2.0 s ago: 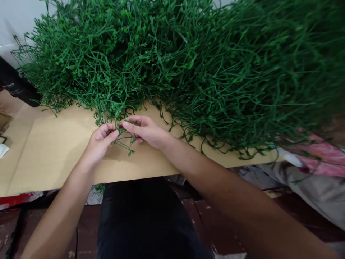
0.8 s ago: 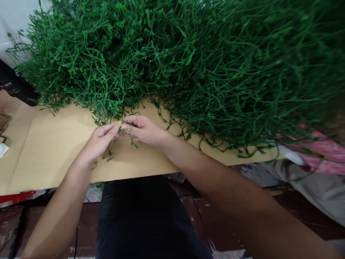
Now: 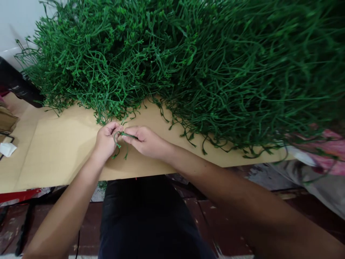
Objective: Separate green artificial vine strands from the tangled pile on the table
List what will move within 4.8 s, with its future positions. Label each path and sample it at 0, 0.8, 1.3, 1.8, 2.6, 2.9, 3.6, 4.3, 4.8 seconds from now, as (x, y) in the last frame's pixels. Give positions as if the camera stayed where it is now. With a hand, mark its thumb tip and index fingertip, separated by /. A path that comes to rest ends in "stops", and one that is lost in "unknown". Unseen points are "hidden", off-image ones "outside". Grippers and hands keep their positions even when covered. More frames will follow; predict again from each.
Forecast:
tangled green vine cluster: (116, 140) (113, 140) (126, 133) (126, 126) (152, 140) (173, 142) (202, 158) (130, 128) (123, 129)
green artificial vine strand: (125, 137) (145, 136) hidden hidden hidden hidden hidden hidden hidden
left hand: (126, 127)/(120, 134) (113, 120)/(114, 128) (124, 122)/(123, 128) (128, 126)/(125, 126) (131, 131)/(132, 118) (119, 121)/(125, 103) (121, 133)/(123, 122) (142, 130)/(140, 122) (135, 122)/(134, 121)
right hand: (121, 139)/(130, 144) (144, 135)/(152, 149) unknown

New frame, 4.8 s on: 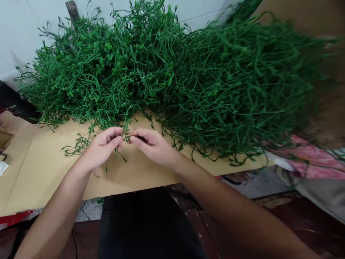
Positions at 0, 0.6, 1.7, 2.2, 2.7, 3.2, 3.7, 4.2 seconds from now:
tangled green vine cluster: (116, 144) (107, 147) (106, 147) (101, 149) (102, 146) (103, 145) (112, 149) (108, 150)
green artificial vine strand: hidden (126, 147) (121, 147) (116, 169) hidden hidden hidden hidden
left hand: (126, 138)/(127, 137) (122, 131)/(121, 135) (121, 127)/(116, 128) (112, 125)/(111, 130) (110, 119)/(109, 122) (111, 124)/(114, 124) (118, 136)/(118, 124) (115, 131)/(115, 126)
right hand: (130, 139)/(129, 145) (124, 145)/(130, 151) (117, 143)/(124, 149) (129, 159)/(128, 170) (135, 126)/(135, 114) (107, 131)/(115, 134) (119, 123)/(122, 123) (108, 140)/(113, 131)

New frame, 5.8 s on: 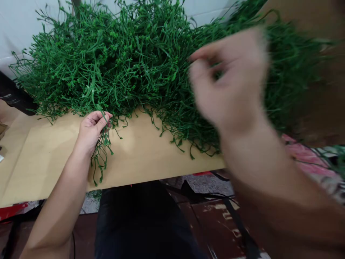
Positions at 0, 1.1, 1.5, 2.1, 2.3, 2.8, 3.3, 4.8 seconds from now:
tangled green vine cluster: (102, 142) (90, 141) (101, 144) (104, 145) (100, 147) (113, 146) (108, 148) (107, 150)
left hand: (112, 115)/(107, 118) (92, 111)/(88, 113) (93, 109)/(94, 115) (97, 111)/(96, 115) (99, 113)/(99, 115) (116, 118)/(113, 123) (122, 123)/(119, 132) (110, 126)/(111, 128)
right hand: (165, 88)/(163, 89) (102, 166)/(108, 174) (204, 49)/(200, 51) (100, 118)/(110, 125) (104, 112)/(111, 125) (113, 117)/(119, 123) (108, 113)/(120, 126) (106, 136)/(116, 141)

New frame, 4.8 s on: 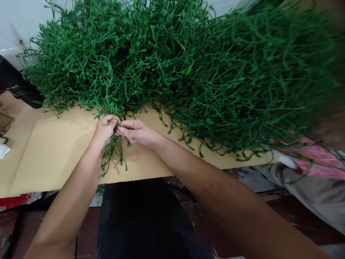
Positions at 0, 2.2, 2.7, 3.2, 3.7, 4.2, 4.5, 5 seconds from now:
tangled green vine cluster: (115, 144) (121, 138) (118, 142) (120, 142) (119, 143) (121, 140) (121, 141) (120, 143)
small bunch of green vine strands: hidden hidden hidden hidden (131, 124) (133, 120) (132, 122) (128, 136)
left hand: (118, 121)/(119, 122) (131, 119)/(128, 112) (128, 114)/(119, 122) (129, 119)/(122, 123) (125, 117)/(118, 122) (127, 116)/(121, 120) (126, 114)/(121, 119) (123, 115)/(120, 119)
right hand: (116, 130)/(125, 135) (246, 24)/(235, 34) (124, 122)/(128, 130) (127, 127)/(130, 133) (132, 119)/(133, 127) (120, 128)/(125, 112) (121, 127)/(127, 128) (125, 128)/(128, 134)

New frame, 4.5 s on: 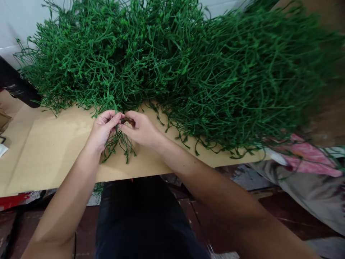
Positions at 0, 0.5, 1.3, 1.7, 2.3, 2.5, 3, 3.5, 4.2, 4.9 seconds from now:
tangled green vine cluster: (119, 140) (118, 142) (105, 140) (115, 142) (116, 134) (117, 135) (103, 127) (118, 132) (98, 124) (117, 129)
small bunch of green vine strands: (129, 121) (125, 134) (116, 171) (131, 130) (133, 122) (135, 123) (124, 165) (130, 124) (117, 181) (129, 124)
left hand: (123, 113)/(118, 118) (120, 114)/(117, 118) (104, 114)/(105, 117) (119, 111)/(118, 117) (123, 117)/(126, 123) (127, 121)/(125, 126) (105, 111)/(106, 118) (123, 114)/(123, 118) (101, 109)/(100, 114) (123, 114)/(118, 116)
right hand: (118, 126)/(124, 127) (123, 127)/(125, 133) (114, 176)/(116, 185) (118, 132)/(126, 137) (123, 122)/(131, 129) (126, 121)/(130, 130) (117, 150)/(135, 156) (116, 127)/(126, 131) (119, 173)/(127, 180) (120, 126)/(124, 129)

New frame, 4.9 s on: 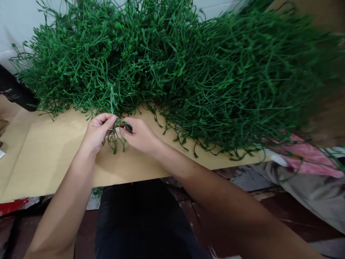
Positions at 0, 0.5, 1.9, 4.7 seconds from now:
left hand: (119, 117)/(115, 119) (117, 115)/(113, 122) (114, 114)/(112, 118) (112, 112)/(119, 117)
right hand: (117, 129)/(121, 132) (125, 124)/(121, 123) (118, 122)/(125, 129) (155, 97)/(158, 105)

